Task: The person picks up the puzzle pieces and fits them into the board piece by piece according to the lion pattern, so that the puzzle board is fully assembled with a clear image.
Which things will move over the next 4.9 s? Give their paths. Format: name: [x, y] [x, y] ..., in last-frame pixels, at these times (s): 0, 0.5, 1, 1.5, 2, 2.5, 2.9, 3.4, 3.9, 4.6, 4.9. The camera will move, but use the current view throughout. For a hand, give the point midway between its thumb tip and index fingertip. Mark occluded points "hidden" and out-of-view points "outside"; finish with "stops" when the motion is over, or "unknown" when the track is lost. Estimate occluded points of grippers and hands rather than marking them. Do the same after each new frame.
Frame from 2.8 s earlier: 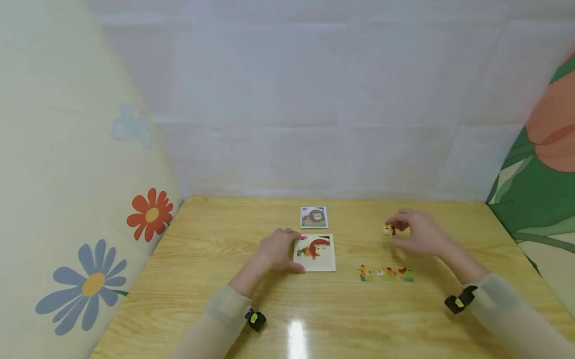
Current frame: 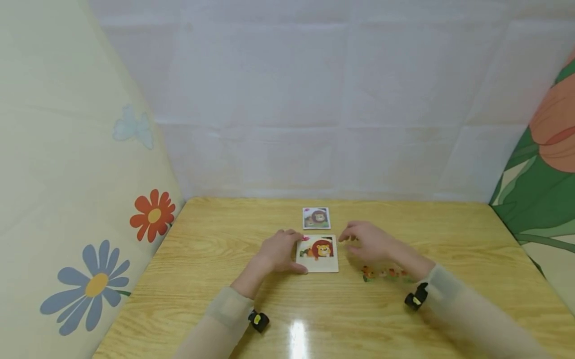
orange and dark green corner puzzle piece: [367, 273] [367, 273] [367, 273] [368, 274] [365, 268] [355, 249] [337, 246] [311, 253] [306, 260] stops
right hand: [324, 243] [344, 244] [347, 259] [346, 272] [343, 268] [333, 250] [313, 247] [293, 254] [288, 259] stops

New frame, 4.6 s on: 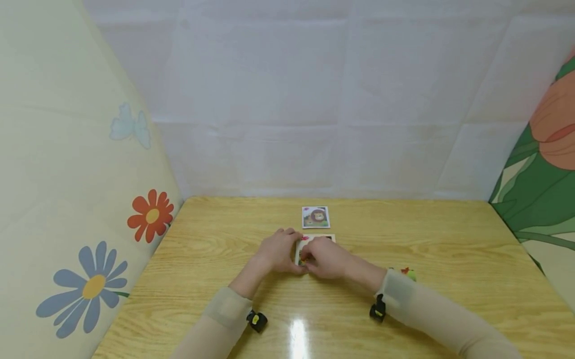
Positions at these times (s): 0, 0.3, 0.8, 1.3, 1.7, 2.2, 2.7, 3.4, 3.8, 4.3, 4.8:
orange, white and light green puzzle piece: [386, 273] [386, 273] [386, 273] [386, 273] [386, 273] [386, 273] [390, 272] [384, 271] [368, 246] [334, 244] [318, 255]
right hand: [286, 260] [287, 263] [288, 262] [309, 246] [331, 241] [360, 262] [366, 274] [363, 269] [346, 247] [312, 245] [299, 258]

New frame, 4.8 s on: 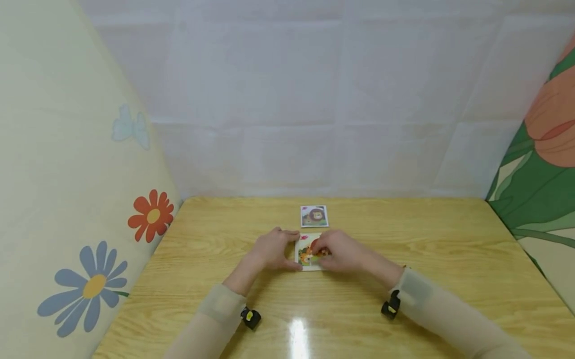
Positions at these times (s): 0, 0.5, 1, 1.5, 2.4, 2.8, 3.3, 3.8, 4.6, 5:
red and green corner puzzle piece: [405, 270] [405, 270] [405, 270] [405, 270] [405, 270] [405, 270] [405, 270] [405, 270] [405, 270] [393, 252]
right hand: [298, 256] [296, 260] [296, 261] [299, 257] [339, 239] [355, 240] [369, 245] [376, 266] [381, 271] [370, 254]

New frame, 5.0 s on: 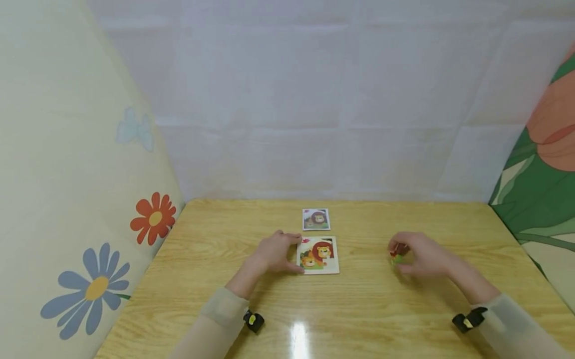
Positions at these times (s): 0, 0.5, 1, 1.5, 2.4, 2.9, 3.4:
red and green corner puzzle piece: [396, 255] [370, 239] [346, 234] [334, 242] [329, 259] stops
right hand: [373, 257] [346, 239] [324, 235] [311, 242] [307, 258] [307, 261] [308, 263]

